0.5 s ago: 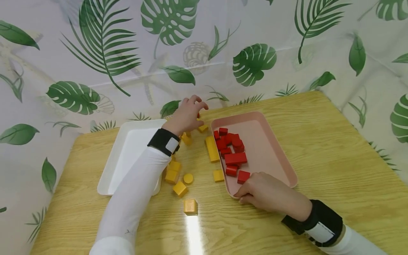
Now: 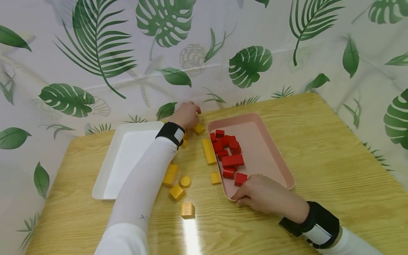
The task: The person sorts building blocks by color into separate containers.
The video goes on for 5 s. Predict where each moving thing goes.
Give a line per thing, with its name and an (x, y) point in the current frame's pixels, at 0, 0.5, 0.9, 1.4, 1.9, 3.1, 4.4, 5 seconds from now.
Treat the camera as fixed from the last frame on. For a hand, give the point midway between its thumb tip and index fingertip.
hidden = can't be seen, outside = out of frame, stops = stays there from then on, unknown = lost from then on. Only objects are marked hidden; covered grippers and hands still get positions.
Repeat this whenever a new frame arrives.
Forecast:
red cylinder block: (201, 115) (210, 114) (218, 112) (236, 127) (230, 128) (228, 124) stops
red cylinder block: (177, 118) (177, 118) (177, 118) (177, 118) (177, 118) hidden (260, 164) (254, 158)
left hand: (206, 116) (204, 118) (226, 116) (241, 129) (236, 129) (192, 122) (263, 164) (243, 150)

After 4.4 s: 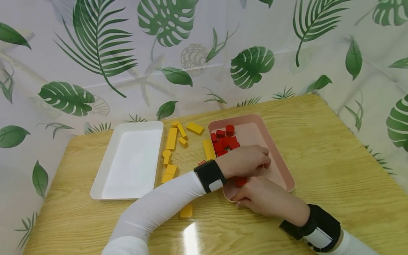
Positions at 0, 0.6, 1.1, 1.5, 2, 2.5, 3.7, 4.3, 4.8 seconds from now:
red cylinder block: (261, 165) (256, 159) stops
yellow cube: (187, 211) (187, 211) (187, 211) (187, 211) (187, 211) (184, 209) (127, 176) (116, 177) (116, 177)
left hand: (265, 165) (244, 152) (192, 188) (197, 208) (169, 185) (159, 190) (155, 191) (158, 190) (158, 192)
right hand: (239, 200) (241, 195) (240, 191) (241, 190) (243, 182) (195, 200) (150, 170) (150, 167) (177, 188)

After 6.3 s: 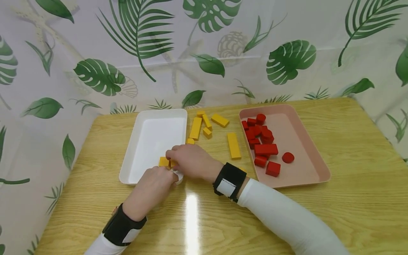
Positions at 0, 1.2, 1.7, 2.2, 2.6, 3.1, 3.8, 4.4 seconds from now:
yellow cube: hidden hidden hidden hidden hidden (194, 160) (166, 151) (165, 149)
white tray: (155, 145) (147, 147) stops
right hand: (181, 159) (191, 161) (170, 146) (170, 148) (191, 151) (200, 159) (174, 150) (178, 148)

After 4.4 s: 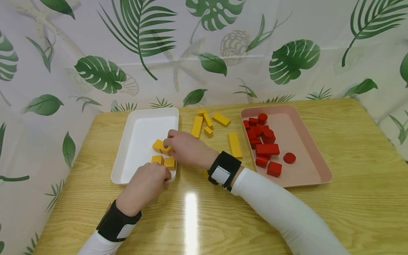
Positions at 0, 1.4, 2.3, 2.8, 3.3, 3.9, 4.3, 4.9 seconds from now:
yellow cylinder block: (208, 173) (208, 173) (208, 173) (206, 173) (195, 169) (180, 164) (169, 160) (169, 160)
right hand: (179, 148) (177, 151) (186, 147) (209, 173) (197, 162) (174, 162) (189, 157) (236, 170)

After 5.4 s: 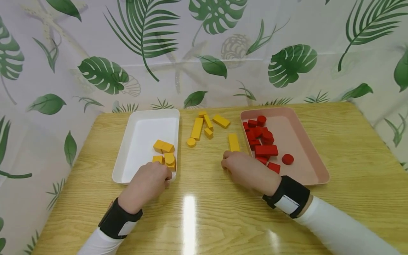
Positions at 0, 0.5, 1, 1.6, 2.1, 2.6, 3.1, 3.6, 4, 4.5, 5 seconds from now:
long wide yellow block: (234, 143) (234, 143) (234, 143) (234, 143) (231, 148) (198, 145) (153, 151) (157, 149) stops
thin yellow bar block: (208, 121) (208, 121) (208, 121) (208, 121) (208, 121) (208, 121) (208, 121) (208, 121) (196, 122) (180, 124) (161, 126)
right hand: (229, 167) (187, 150) (174, 148) (214, 139) (233, 153) (201, 147) (160, 151) (171, 139) (205, 119) (208, 121) (175, 131)

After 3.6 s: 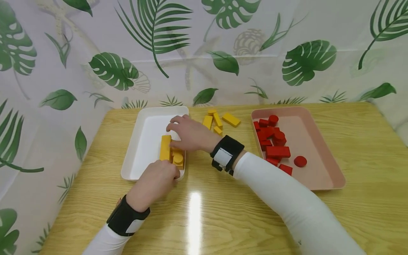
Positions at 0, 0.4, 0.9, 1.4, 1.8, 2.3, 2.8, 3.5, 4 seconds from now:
thin yellow bar block: (217, 120) (205, 121) (188, 122) (170, 124) (171, 132) (174, 133) stops
small yellow block: (218, 130) (218, 130) (218, 130) (218, 130) (218, 130) hidden hidden (174, 145) (177, 144)
right hand: (179, 137) (214, 118) (218, 119) (183, 129) (183, 133) (210, 128) (214, 131) (181, 142) (199, 130)

